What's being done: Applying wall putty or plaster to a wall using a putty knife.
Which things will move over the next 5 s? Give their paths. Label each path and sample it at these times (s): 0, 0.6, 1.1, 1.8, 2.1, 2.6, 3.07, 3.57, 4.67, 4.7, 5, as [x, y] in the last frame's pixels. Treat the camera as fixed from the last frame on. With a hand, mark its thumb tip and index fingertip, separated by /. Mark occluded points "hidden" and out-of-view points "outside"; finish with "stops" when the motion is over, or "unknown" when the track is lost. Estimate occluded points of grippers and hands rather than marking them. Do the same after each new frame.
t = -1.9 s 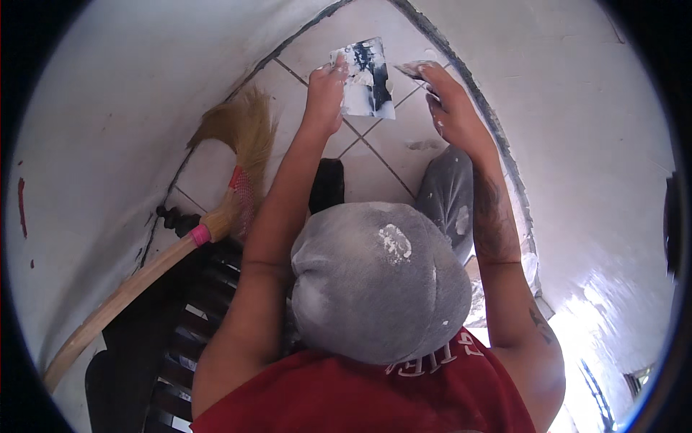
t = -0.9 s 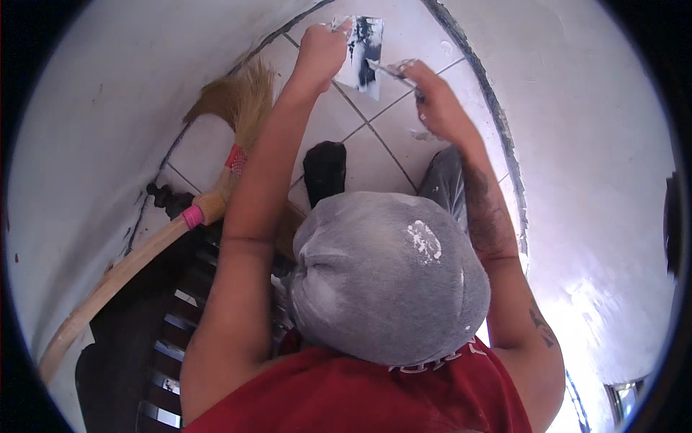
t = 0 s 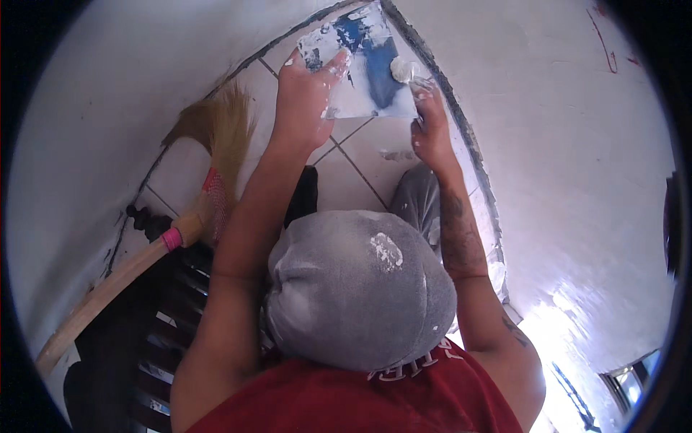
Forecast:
blue steel putty blade: [360, 63] [343, 75] [351, 97] [361, 170] stops
dark steel putty blade: [416, 87] [364, 107] [412, 106] outside hidden outside outside outside outside outside outside
left hand: [345, 59]/[341, 44] [337, 60]/[335, 58] [352, 93]/[351, 86] [359, 165]/[359, 160] stops
right hand: [426, 121]/[421, 80] [397, 134]/[371, 106] [431, 110]/[419, 95] outside outside outside outside outside outside outside outside

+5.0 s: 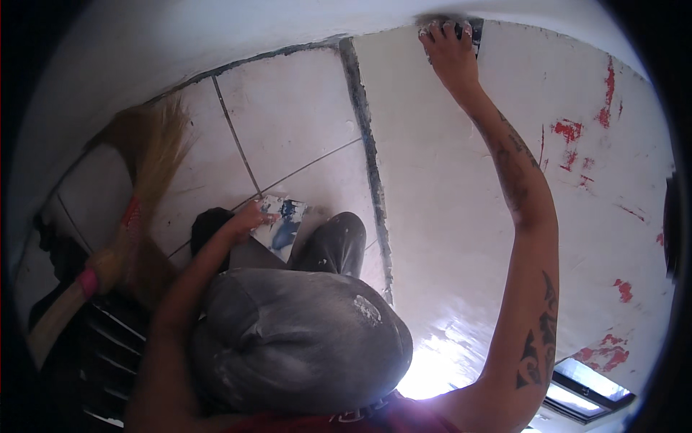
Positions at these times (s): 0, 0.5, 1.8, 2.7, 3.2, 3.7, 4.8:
blue steel putty blade: [280, 224] [277, 223] [273, 217] [327, 125] [346, 56] [410, 55] [394, 265]
dark steel putty blade: [452, 38] [467, 85] [452, 113] [385, 172] [350, 124] [382, 257] [330, 338]
left hand: [281, 217]/[280, 212] [276, 218]/[276, 210] [273, 212]/[275, 202] [316, 122]/[318, 105] [329, 41]/[333, 29] [414, 33]/[406, 24] [409, 249]/[405, 254]
right hand: [436, 47]/[431, 35] [449, 95]/[445, 82] [435, 125]/[436, 111] [370, 199]/[406, 169] [352, 151]/[360, 114] [375, 276]/[387, 259] [329, 343]/[330, 340]

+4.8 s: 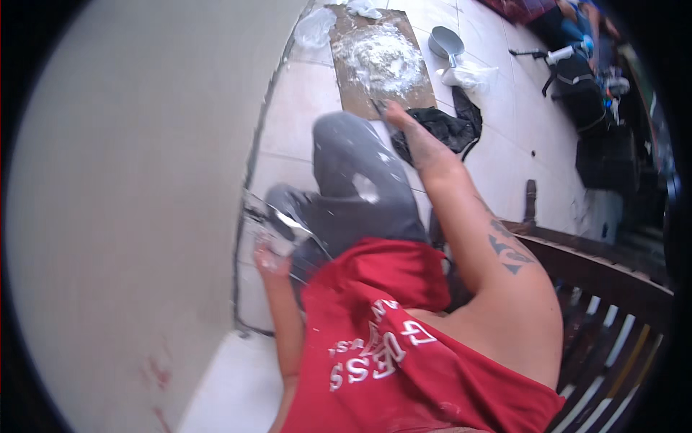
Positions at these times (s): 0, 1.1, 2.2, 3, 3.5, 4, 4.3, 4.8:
blue steel putty blade: [281, 224] [325, 156] [339, 139] [297, 218] [280, 198] [315, 216] [312, 196] [321, 197]
dark steel putty blade: [379, 109] [396, 59] [410, 43] [343, 167] [344, 136] [334, 127] [342, 144] [357, 149]
left hand: [263, 238]/[265, 224] [316, 161]/[317, 152] [332, 146]/[327, 139] [286, 223]/[276, 214] [270, 209]/[266, 198] [301, 215]/[300, 211] [299, 193]/[297, 190] [312, 195]/[307, 188]
right hand: [385, 110]/[382, 106] [408, 59]/[400, 57] [410, 43]/[406, 40] [370, 172]/[339, 167] [377, 147]/[362, 142] [360, 134]/[342, 114] [361, 149]/[340, 127] [372, 155]/[356, 126]

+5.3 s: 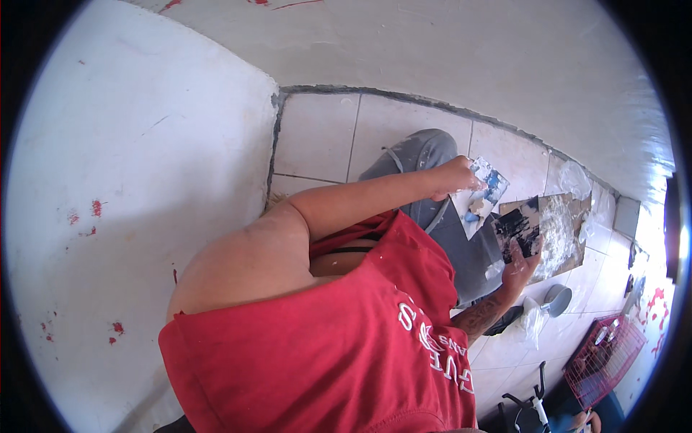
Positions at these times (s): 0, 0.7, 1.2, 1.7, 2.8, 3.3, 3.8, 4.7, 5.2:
blue steel putty blade: [478, 195] [479, 195] [478, 195] [480, 192] [499, 156] [494, 143] [501, 148] [502, 150] [503, 161]
dark steel putty blade: [518, 228] [517, 229] [518, 230] [519, 235] [498, 207] [506, 207] [493, 202] [551, 244] [510, 217]
left hand: [486, 187]/[487, 183] [486, 186]/[485, 183] [483, 188]/[482, 183] [470, 185]/[485, 180] [495, 158]/[496, 150] [492, 138]/[491, 132] [496, 146]/[498, 136] [498, 137]/[503, 129] [503, 152]/[508, 153]
right hand: [515, 243]/[535, 231] [514, 244]/[532, 232] [515, 245]/[533, 234] [512, 250]/[535, 240] [498, 240]/[508, 205] [507, 236]/[510, 210] [500, 231]/[503, 205] [535, 252]/[557, 242] [500, 236]/[516, 206]

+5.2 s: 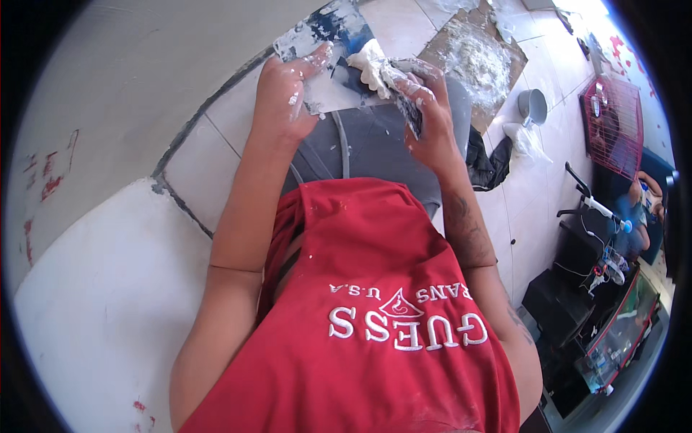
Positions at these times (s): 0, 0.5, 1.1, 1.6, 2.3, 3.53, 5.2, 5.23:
blue steel putty blade: [333, 57] [306, 60] [330, 50] [325, 38] [305, 34] [349, 41] [360, 42] [360, 41]
dark steel putty blade: [403, 96] [426, 74] [428, 76] [416, 80] [411, 91] [425, 78] [436, 80] [440, 81]
left hand: [322, 51]/[331, 45] [296, 56]/[301, 50] [309, 50]/[316, 34] [324, 32]/[321, 22] [297, 30]/[296, 20] [337, 36]/[338, 30] [348, 38]/[350, 33] [344, 36]/[347, 31]
right hand: [413, 122]/[397, 82] [425, 101]/[446, 61] [420, 106]/[437, 64] [439, 114]/[425, 73] [422, 113]/[402, 81] [428, 102]/[439, 59] [436, 101]/[442, 63] [439, 103]/[440, 64]

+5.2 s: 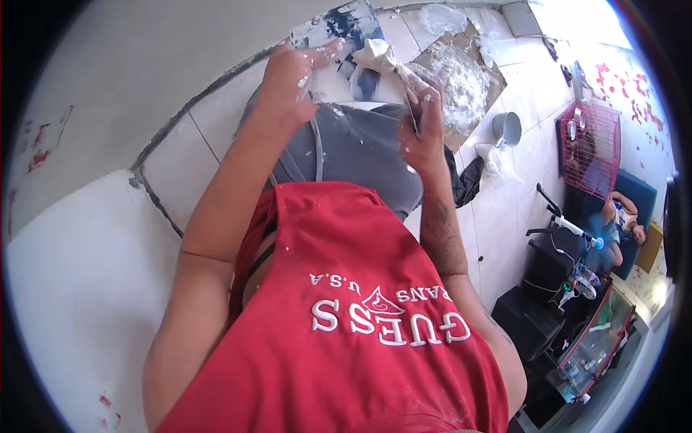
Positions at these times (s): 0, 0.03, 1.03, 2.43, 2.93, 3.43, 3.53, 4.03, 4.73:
blue steel putty blade: [345, 54] [345, 53] [272, 94] [261, 102] [259, 100] [288, 93] [286, 96] [341, 63] [336, 46]
dark steel putty blade: [411, 94] [414, 95] [347, 85] [348, 87] [421, 36] [526, 111] [453, 154] [512, 139] [379, 82]
left hand: [334, 49]/[337, 45] [331, 47]/[335, 43] [254, 93]/[259, 83] [246, 103]/[251, 93] [245, 102]/[248, 89] [266, 96]/[273, 81] [264, 100]/[271, 84] [321, 62]/[322, 49] [340, 46]/[340, 39]
right hand: [409, 113]/[418, 78] [411, 116]/[416, 79] [361, 79]/[344, 75] [358, 87]/[348, 81] [435, 46]/[436, 37] [528, 127]/[523, 122] [480, 140]/[475, 138] [519, 150]/[525, 138] [407, 114]/[392, 84]

